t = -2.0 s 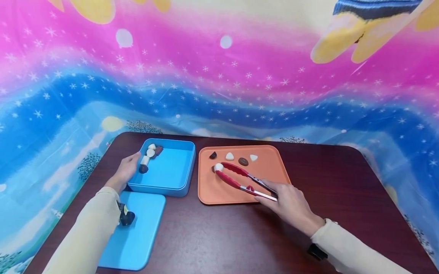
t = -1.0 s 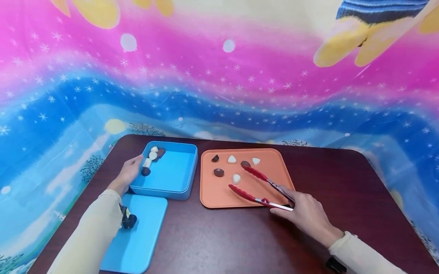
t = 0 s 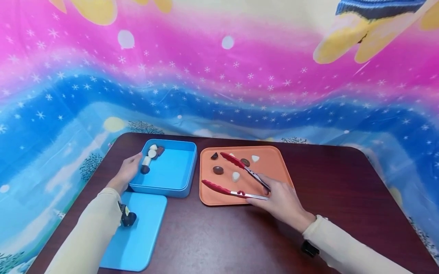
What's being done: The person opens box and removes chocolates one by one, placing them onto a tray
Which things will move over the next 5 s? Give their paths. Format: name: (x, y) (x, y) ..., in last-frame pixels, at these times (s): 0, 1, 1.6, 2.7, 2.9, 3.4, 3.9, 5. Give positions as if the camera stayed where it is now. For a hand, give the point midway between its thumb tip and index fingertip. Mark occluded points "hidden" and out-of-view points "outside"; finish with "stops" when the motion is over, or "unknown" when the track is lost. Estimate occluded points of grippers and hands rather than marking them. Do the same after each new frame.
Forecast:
red and steel tongs: (237, 181) (211, 173) (196, 170) (163, 174) (163, 173) (162, 174) (162, 174) (169, 174)
right hand: (253, 187) (223, 181) (206, 178) (175, 179) (175, 180) (175, 180) (175, 181) (181, 179)

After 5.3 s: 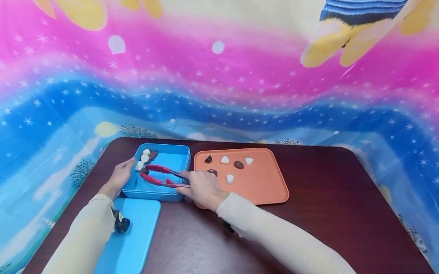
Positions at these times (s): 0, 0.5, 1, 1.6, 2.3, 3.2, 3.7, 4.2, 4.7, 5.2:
red and steel tongs: (166, 177) (178, 177) (192, 178) (215, 184) (240, 186) (265, 185) (274, 189) (278, 193) (280, 192) (279, 184)
dark rounded chocolate: (145, 171) (153, 169) (167, 167) (188, 172) (212, 171) (238, 168) (247, 173) (250, 177) stops
right hand: (178, 182) (192, 184) (206, 184) (229, 190) (254, 193) (278, 195) (287, 198) (291, 202) (293, 201) (291, 190)

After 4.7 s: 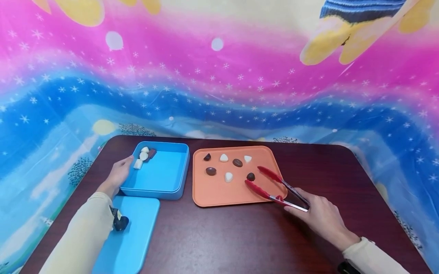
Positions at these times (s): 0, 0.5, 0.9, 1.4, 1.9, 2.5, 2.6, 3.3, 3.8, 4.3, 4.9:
red and steel tongs: (279, 190) (277, 182) (264, 180) (245, 178) (228, 174) (207, 169) (204, 168) (187, 167) (177, 166) (168, 163) (163, 162)
right hand: (291, 199) (289, 188) (275, 185) (257, 185) (240, 179) (219, 178) (216, 178) (197, 174) (187, 172) (176, 166) (173, 165)

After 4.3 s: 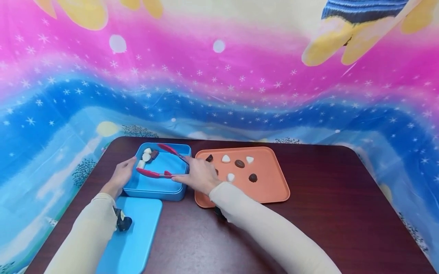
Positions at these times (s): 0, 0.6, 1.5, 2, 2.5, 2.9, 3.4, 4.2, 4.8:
red and steel tongs: (170, 164) (165, 163) (166, 163) (166, 163) (166, 163) (170, 161) (178, 162) (191, 166) (205, 171)
round white chocolate: (146, 157) (146, 157) (146, 157) (146, 157) (146, 156) (149, 154) (154, 152) (166, 155) (178, 158)
right hand: (178, 167) (175, 166) (176, 167) (176, 168) (176, 168) (179, 167) (188, 168) (202, 172) (214, 178)

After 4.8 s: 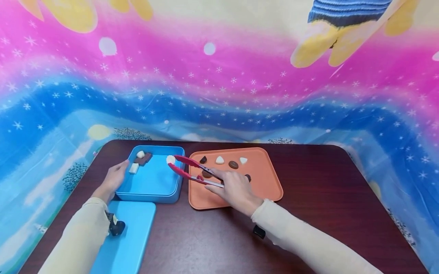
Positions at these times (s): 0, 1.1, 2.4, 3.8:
red and steel tongs: (198, 172) (221, 176) (255, 176) (275, 169)
round white chocolate: (171, 160) (193, 162) (226, 160) (253, 155)
right hand: (207, 179) (233, 184) (267, 185) (286, 176)

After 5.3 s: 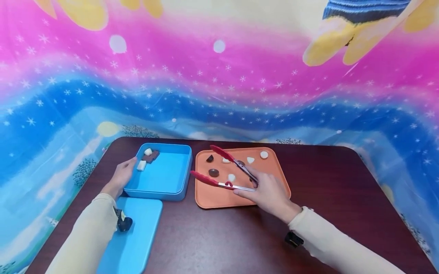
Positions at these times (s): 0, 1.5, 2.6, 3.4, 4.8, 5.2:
red and steel tongs: (227, 173) (172, 171) (159, 169) (156, 172) (176, 171) (181, 173)
rectangular white chocolate: (141, 165) (141, 165) (141, 165) (140, 168) (154, 163) (158, 163)
right hand: (240, 181) (182, 175) (170, 172) (169, 178) (187, 178) (193, 179)

